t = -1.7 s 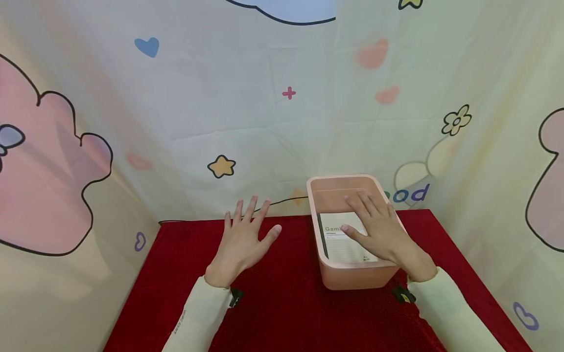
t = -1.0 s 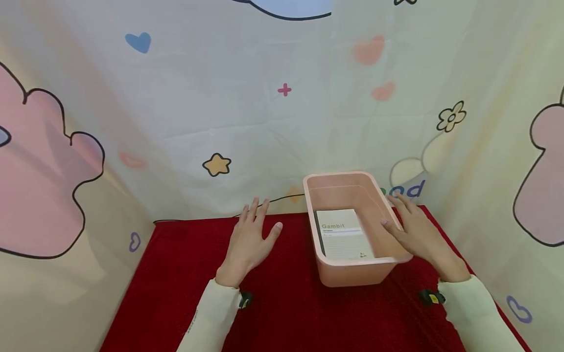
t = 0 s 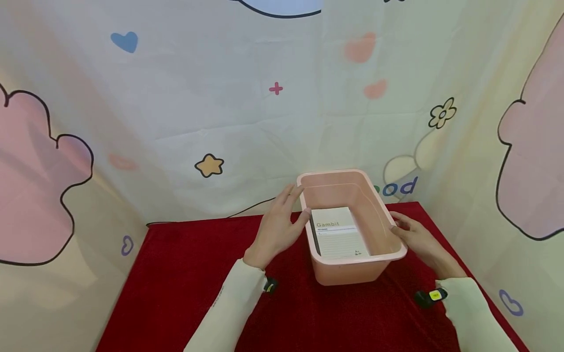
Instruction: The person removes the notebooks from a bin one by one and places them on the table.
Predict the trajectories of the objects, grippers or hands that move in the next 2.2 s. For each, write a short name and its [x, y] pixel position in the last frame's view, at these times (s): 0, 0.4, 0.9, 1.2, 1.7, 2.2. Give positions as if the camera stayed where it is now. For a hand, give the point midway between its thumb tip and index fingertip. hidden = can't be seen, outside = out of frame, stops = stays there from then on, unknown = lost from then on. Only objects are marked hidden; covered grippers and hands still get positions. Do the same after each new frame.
left hand: [308, 197] [327, 187] [339, 184] [344, 184] [347, 196] [344, 202]

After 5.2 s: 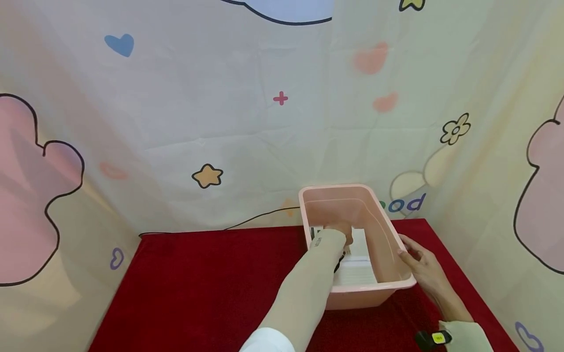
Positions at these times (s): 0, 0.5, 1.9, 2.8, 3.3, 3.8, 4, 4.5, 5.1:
white Gambit notebook: [349, 259] [351, 258] [280, 264] [248, 296] [246, 283] stops
left hand: [345, 238] [352, 223] [240, 223] [255, 241] [257, 234] [259, 225] [266, 224] [285, 235] [329, 236]

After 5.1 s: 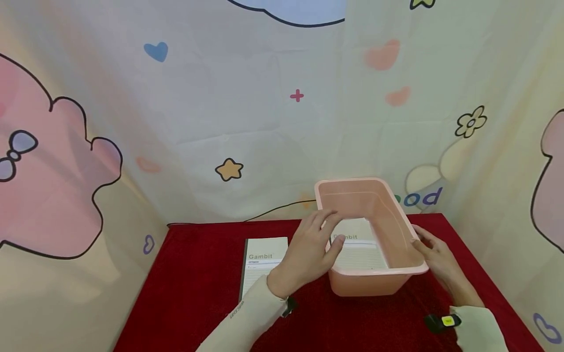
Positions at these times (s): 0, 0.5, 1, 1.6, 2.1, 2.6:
left hand: [343, 222] [366, 194] [377, 180] [376, 178] [371, 183] [365, 191]

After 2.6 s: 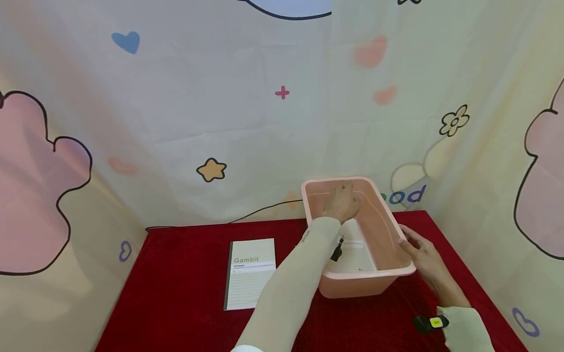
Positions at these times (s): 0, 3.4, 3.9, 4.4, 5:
white Gambit notebook: [351, 248] hidden [350, 248] [355, 244] [352, 227]

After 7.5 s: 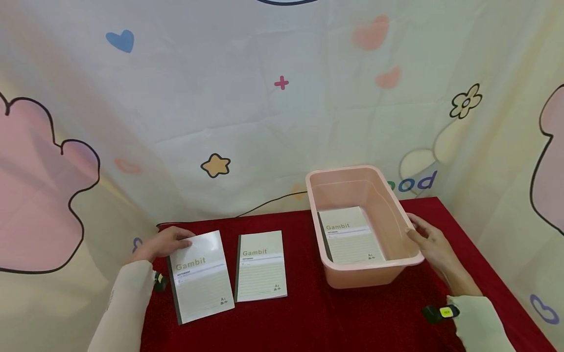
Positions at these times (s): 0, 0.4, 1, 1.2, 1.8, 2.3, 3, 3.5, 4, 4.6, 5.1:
left hand: [204, 238] [208, 223] [225, 227] [237, 237] [298, 240] [332, 219] [356, 190] [358, 170] [353, 176] [351, 191] unknown

